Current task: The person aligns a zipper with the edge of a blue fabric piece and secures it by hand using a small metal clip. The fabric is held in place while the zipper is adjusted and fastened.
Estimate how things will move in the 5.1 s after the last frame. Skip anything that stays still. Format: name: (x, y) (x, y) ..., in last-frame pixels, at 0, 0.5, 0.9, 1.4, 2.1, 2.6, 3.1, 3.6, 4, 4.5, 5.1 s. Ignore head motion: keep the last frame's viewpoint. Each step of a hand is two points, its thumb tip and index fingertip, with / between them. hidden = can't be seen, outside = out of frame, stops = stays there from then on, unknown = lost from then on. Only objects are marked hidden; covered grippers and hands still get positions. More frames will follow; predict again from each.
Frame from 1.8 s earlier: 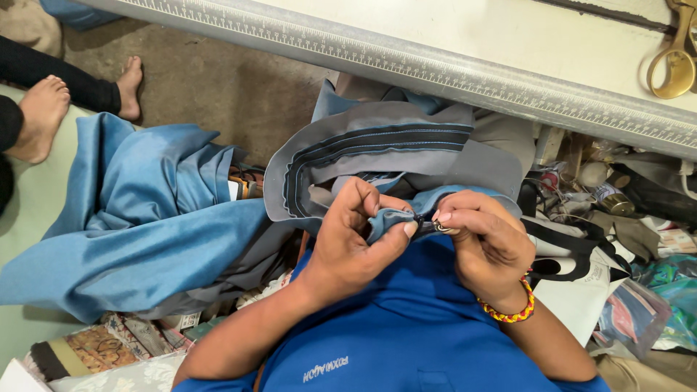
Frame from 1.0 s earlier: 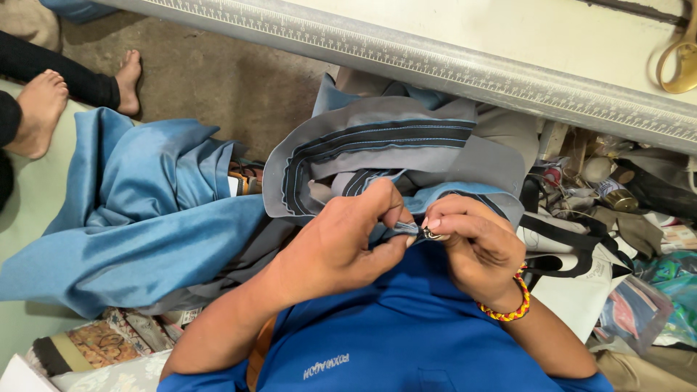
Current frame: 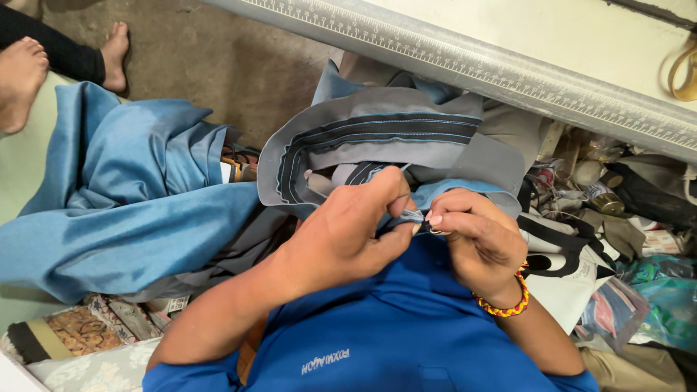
left hand: (409, 232)/(399, 206) (412, 231)/(398, 221) (410, 243)/(399, 241) (415, 230)/(391, 217) (413, 221)/(401, 219) (415, 226)/(405, 208) (411, 225)/(398, 210) (412, 227)/(401, 221) (419, 229)/(402, 209) (415, 231)/(403, 211) (419, 228)/(397, 213)

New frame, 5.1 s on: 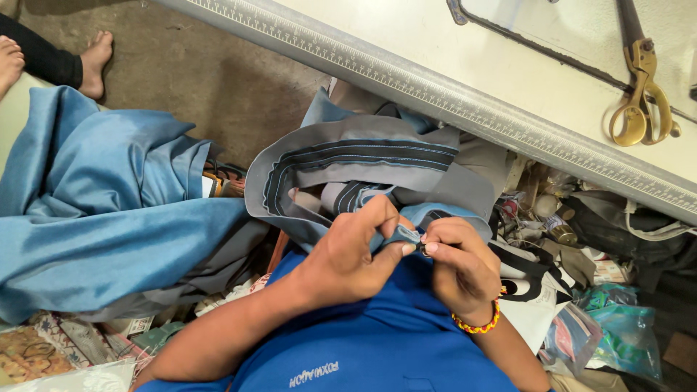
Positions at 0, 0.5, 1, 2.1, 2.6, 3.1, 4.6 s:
left hand: (406, 245)/(387, 230) (412, 250)/(406, 212) (403, 245)/(406, 233) (400, 264)/(404, 251) (400, 263)/(407, 249) (405, 249)/(409, 235) (400, 247)/(397, 232)
right hand: (436, 238)/(433, 242) (432, 236)/(436, 235) (426, 234)/(427, 235) (429, 247)/(429, 248) (427, 242)/(427, 242) (426, 237)/(427, 235) (415, 246)/(423, 228)

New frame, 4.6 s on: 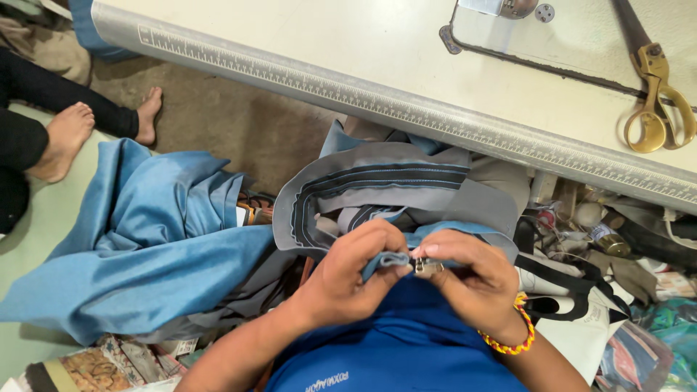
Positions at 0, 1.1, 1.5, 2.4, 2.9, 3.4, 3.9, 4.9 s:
blue and grey fabric strip with black zipper: (399, 198) (400, 184) (397, 188) (383, 198) (387, 199) (396, 194) (403, 192) (395, 189)
small metal zipper slider: (425, 266) (392, 269) (398, 264) (398, 265) (402, 280) (393, 278) (396, 285) (383, 300)
left hand: (405, 271)/(400, 256) (384, 266)/(387, 256) (393, 267)/(396, 245) (386, 272)/(399, 262) (384, 272)/(399, 265) (382, 269)/(390, 260) (381, 282)/(387, 279) (375, 291)/(377, 286)
right hand: (423, 269)/(429, 252) (401, 276)/(401, 259) (409, 273)/(406, 253) (411, 261)/(401, 253) (406, 278)/(404, 275) (403, 277)/(397, 272) (405, 286)/(402, 280) (396, 304)/(391, 291)

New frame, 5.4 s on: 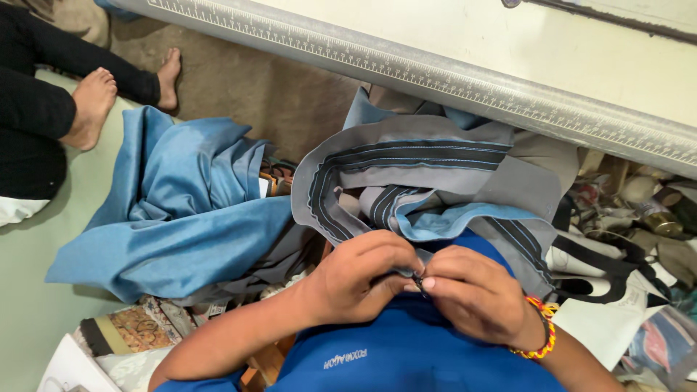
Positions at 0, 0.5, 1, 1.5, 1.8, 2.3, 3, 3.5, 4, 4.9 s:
small metal zipper slider: (419, 283) (432, 275) (434, 273) (433, 266) (432, 265) (425, 268) (412, 264) (410, 282) (406, 297) (409, 315)
left hand: (408, 283)/(415, 267) (411, 285)/(423, 259) (414, 279)/(414, 250) (413, 274)/(397, 258) (412, 270)/(397, 258) (409, 267)/(433, 249) (399, 264)/(413, 252) (402, 285)/(414, 268) (400, 299)/(400, 287) (399, 304)/(407, 304)
right hand: (430, 285)/(427, 278) (443, 274)/(441, 268) (446, 273)/(445, 265) (448, 268)/(441, 258) (450, 263)/(442, 256) (445, 266)/(442, 260) (431, 267)/(433, 249) (431, 286)/(438, 254) (427, 301)/(434, 273) (429, 319)/(422, 305)

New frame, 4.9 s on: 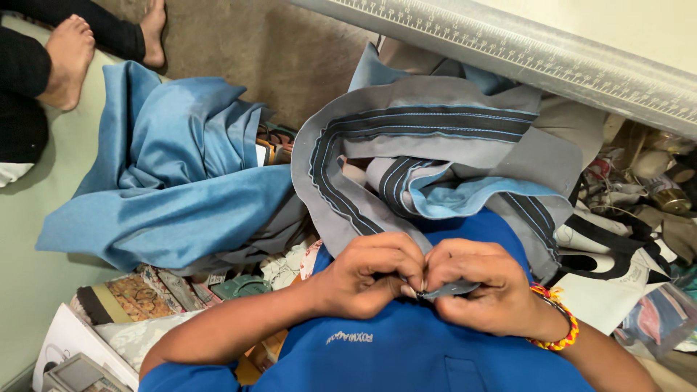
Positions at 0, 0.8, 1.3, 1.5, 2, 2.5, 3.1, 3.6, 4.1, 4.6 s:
small metal zipper slider: (418, 296) (416, 291) (428, 267) (417, 265) (407, 270) (408, 281) (414, 300) (419, 300) (423, 278) (427, 259)
left hand: (408, 285)/(417, 286) (410, 304)/(425, 278) (410, 285)/(432, 274) (412, 285)/(440, 276) (393, 270)/(403, 270) (402, 283)/(397, 285) (398, 299)/(406, 303) (407, 317)/(408, 303) (420, 274)/(415, 271) (415, 284)/(421, 249)
right hand: (439, 300)/(432, 286) (435, 281)/(440, 251) (430, 279)/(434, 255) (430, 287)/(435, 254) (426, 284)/(428, 266) (423, 294)/(424, 274) (420, 301)/(426, 283) (429, 289)/(428, 282) (436, 272)/(433, 264) (439, 267)/(441, 253)

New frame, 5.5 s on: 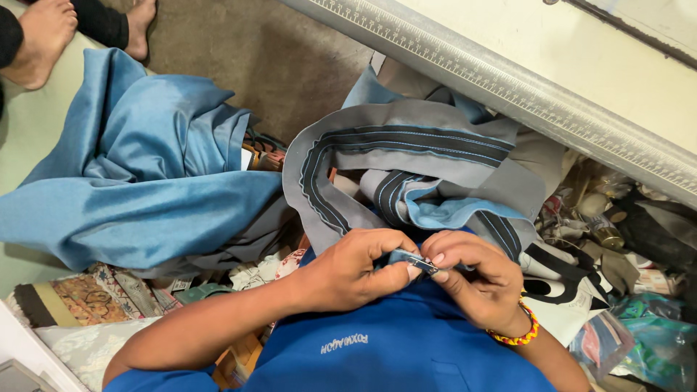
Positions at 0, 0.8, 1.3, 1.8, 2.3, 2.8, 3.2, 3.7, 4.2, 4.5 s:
blue and grey fabric strip with black zipper: (427, 164) (426, 164) (431, 164) (438, 164) (438, 165) (436, 166) (438, 167) (442, 168) (436, 167) (435, 168)
small metal zipper slider: (427, 266) (422, 256) (419, 264) (425, 293) (421, 304) (416, 308) (415, 298) (414, 286) (410, 265) (408, 263)
left hand: (414, 275)/(416, 269) (413, 268)/(415, 256) (413, 270)/(413, 257) (407, 287)/(420, 281) (410, 301)/(411, 294) (406, 301)/(398, 296) (396, 287)/(426, 287) (407, 288)/(426, 272) (407, 270)/(409, 263) (406, 266)/(406, 260)
right hand: (434, 273)/(436, 260) (433, 263)/(435, 252) (432, 271)/(435, 257) (434, 283)/(438, 277) (433, 298)/(439, 297) (428, 302)/(437, 300) (426, 284)/(445, 270) (424, 288)/(450, 274) (418, 283)/(437, 267) (413, 284)/(435, 271)

